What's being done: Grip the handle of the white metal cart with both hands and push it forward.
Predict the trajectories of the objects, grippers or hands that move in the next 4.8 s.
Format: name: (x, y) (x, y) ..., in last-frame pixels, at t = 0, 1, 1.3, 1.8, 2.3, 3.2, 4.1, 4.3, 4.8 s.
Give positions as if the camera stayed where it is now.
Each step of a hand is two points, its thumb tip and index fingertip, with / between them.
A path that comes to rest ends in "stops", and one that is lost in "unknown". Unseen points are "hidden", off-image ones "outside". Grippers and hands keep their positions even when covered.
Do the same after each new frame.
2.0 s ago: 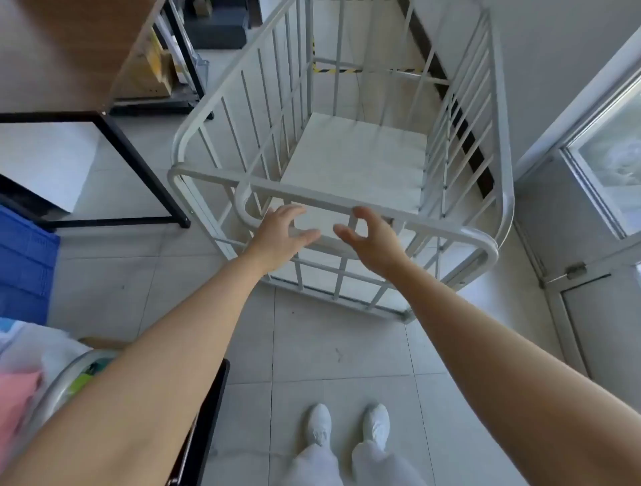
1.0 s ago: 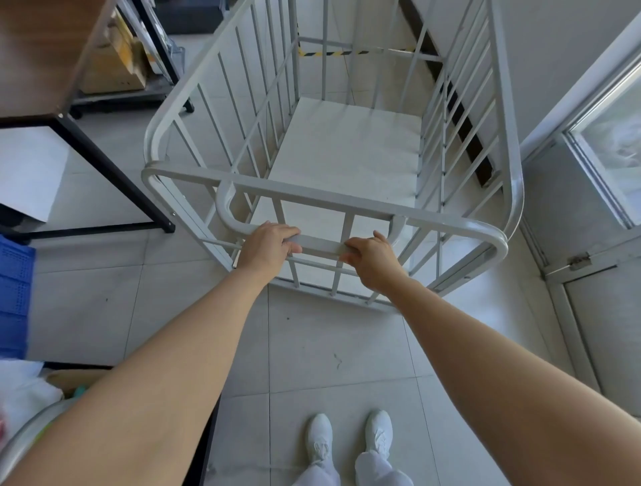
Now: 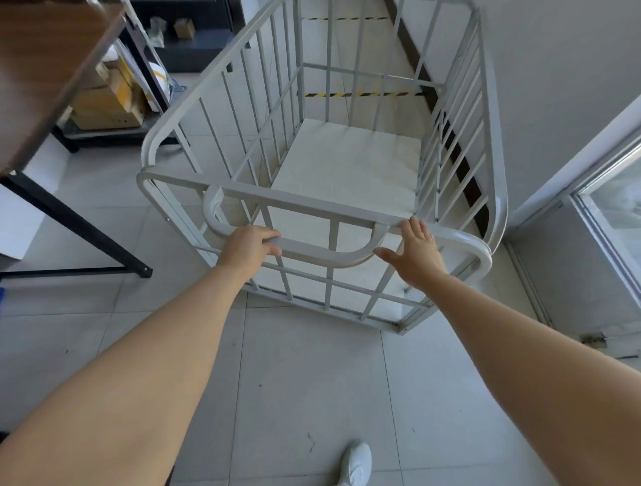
white metal cage cart: (346, 184) (382, 96) (403, 83) (422, 65) (420, 38) (440, 19) outside outside outside
left hand: (273, 247)/(278, 232) (336, 152)/(333, 142) (364, 136)/(358, 127) (392, 111)/(384, 103) (386, 81)/(380, 75) (410, 57)/(403, 52) (370, 10)/(370, 9) (362, 2)/(361, 1) outside
right hand: (376, 247)/(404, 217) (412, 148)/(433, 125) (434, 131)/(452, 108) (454, 106)/(468, 84) (444, 76)/(457, 58) (461, 50)/(471, 34) (417, 7)/outside (408, 0)/outside outside

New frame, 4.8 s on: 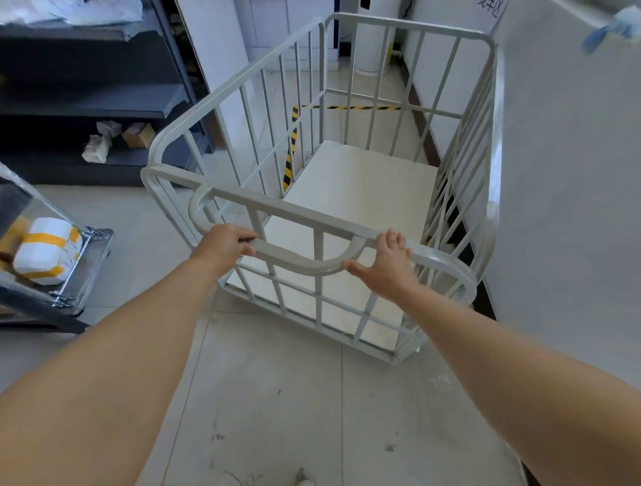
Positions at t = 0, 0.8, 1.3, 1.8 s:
white metal cage cart: (351, 201) (288, 237) (248, 352) (215, 453)
left hand: (247, 250)/(257, 240) (173, 289)/(188, 277) (95, 438)/(116, 400) outside
right hand: (345, 261)/(386, 229) (277, 302)/(332, 268) (231, 457)/(307, 392) outside

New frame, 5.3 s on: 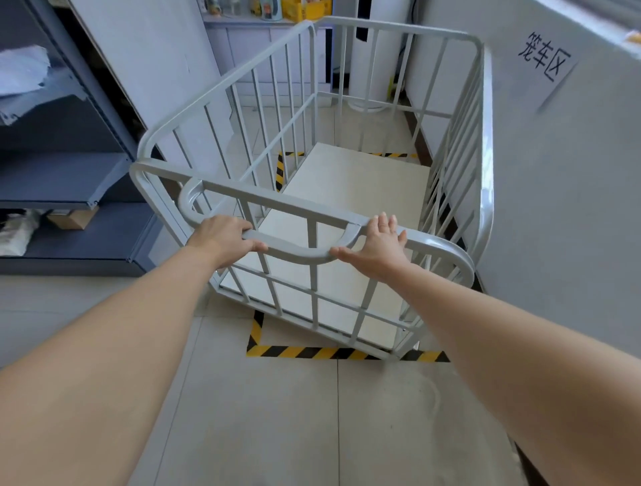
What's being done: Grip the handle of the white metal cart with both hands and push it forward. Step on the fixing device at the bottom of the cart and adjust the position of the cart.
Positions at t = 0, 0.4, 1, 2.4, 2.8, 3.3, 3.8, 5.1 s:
white metal cage cart: (348, 204) (286, 211) (250, 316) (374, 215) (401, 178) (385, 157) (381, 156) (443, 149)
left hand: (270, 243)/(246, 243) (212, 247)/(189, 247) (118, 389)/(86, 385) (354, 267)/(316, 262) (369, 224)/(334, 224) (344, 198)/(312, 200) (339, 198)/(306, 201) (472, 196)/(451, 193)
right hand: (333, 247)/(377, 213) (277, 258)/(329, 224) (217, 394)/(281, 334) (420, 261)/(438, 220) (429, 221)/(444, 185) (396, 199)/(417, 169) (393, 197)/(413, 169) (511, 188)/(508, 186)

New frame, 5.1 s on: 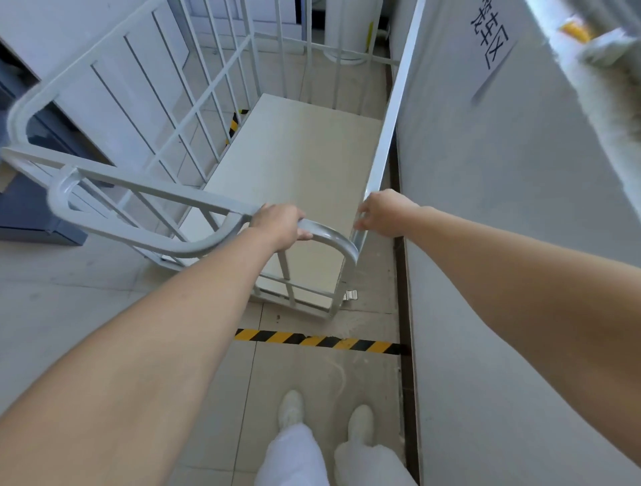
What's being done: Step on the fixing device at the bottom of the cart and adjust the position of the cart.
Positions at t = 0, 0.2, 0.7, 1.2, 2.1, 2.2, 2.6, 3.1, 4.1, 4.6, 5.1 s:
white metal cage cart: (285, 172) (296, 172) (297, 171) (306, 164) (313, 171) (311, 172) (290, 168) (275, 170) (288, 179) (292, 187) (281, 193)
left hand: (311, 231)/(300, 221) (311, 235)/(298, 225) (318, 237)/(301, 230) (344, 232)/(333, 220) (319, 224)/(318, 220) (320, 222)/(317, 218) (302, 222)/(296, 223) (276, 225)/(273, 224) (270, 232)/(272, 234) (314, 264)/(301, 259) (300, 266)/(291, 261)
right hand: (355, 226)/(363, 218) (348, 221)/(356, 208) (342, 232)/(351, 218) (347, 231)/(369, 227) (335, 226)/(346, 217) (330, 226)/(343, 216) (318, 222)/(332, 213) (306, 237)/(327, 221) (313, 246)/(327, 232) (343, 259)/(339, 242) (340, 260)/(334, 250)

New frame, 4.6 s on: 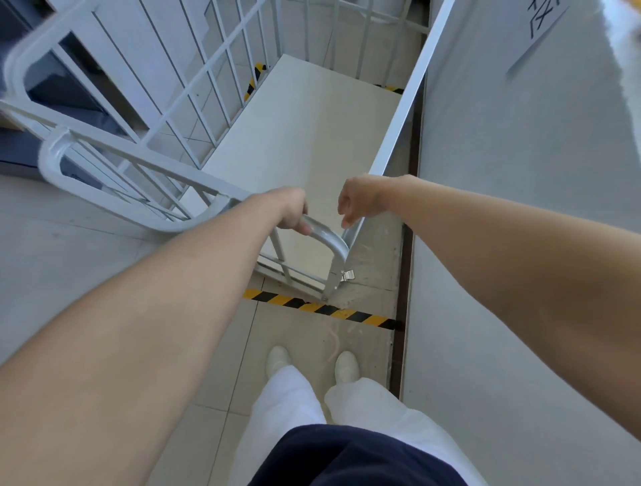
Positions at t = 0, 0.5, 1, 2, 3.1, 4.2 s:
white metal cage cart: (297, 149) (286, 154) (294, 152) (296, 151) (302, 147) (279, 147)
left hand: (312, 230)/(301, 224) (298, 230)/(290, 225) (306, 231)/(298, 222) (309, 225)/(305, 224) (316, 213)/(310, 213) (284, 214)/(279, 214)
right hand: (342, 228)/(340, 211) (339, 229)/(335, 219) (341, 229)/(340, 221) (339, 225)/(359, 215) (346, 212)/(362, 202) (316, 210)/(337, 201)

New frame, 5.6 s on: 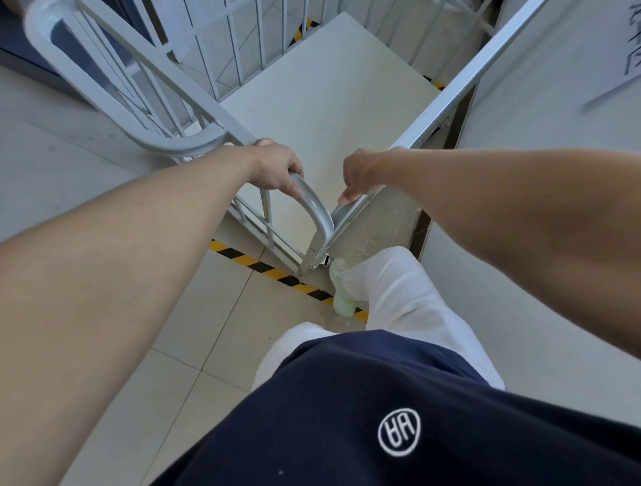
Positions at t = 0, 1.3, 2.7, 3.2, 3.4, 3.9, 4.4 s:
white metal cage cart: (311, 124) (324, 104) (372, 118) (371, 120) (352, 111) (344, 133) (346, 145)
left hand: (303, 188)/(303, 180) (303, 181)/(304, 169) (376, 207)/(368, 205) (318, 178)/(314, 169) (311, 169)/(299, 170) (345, 204)/(335, 207) (340, 213)/(332, 192)
right hand: (337, 199)/(366, 189) (336, 191)/(366, 181) (366, 229)/(372, 221) (336, 193)/(348, 187) (334, 191)/(348, 186) (369, 230)/(374, 227) (375, 240)/(380, 236)

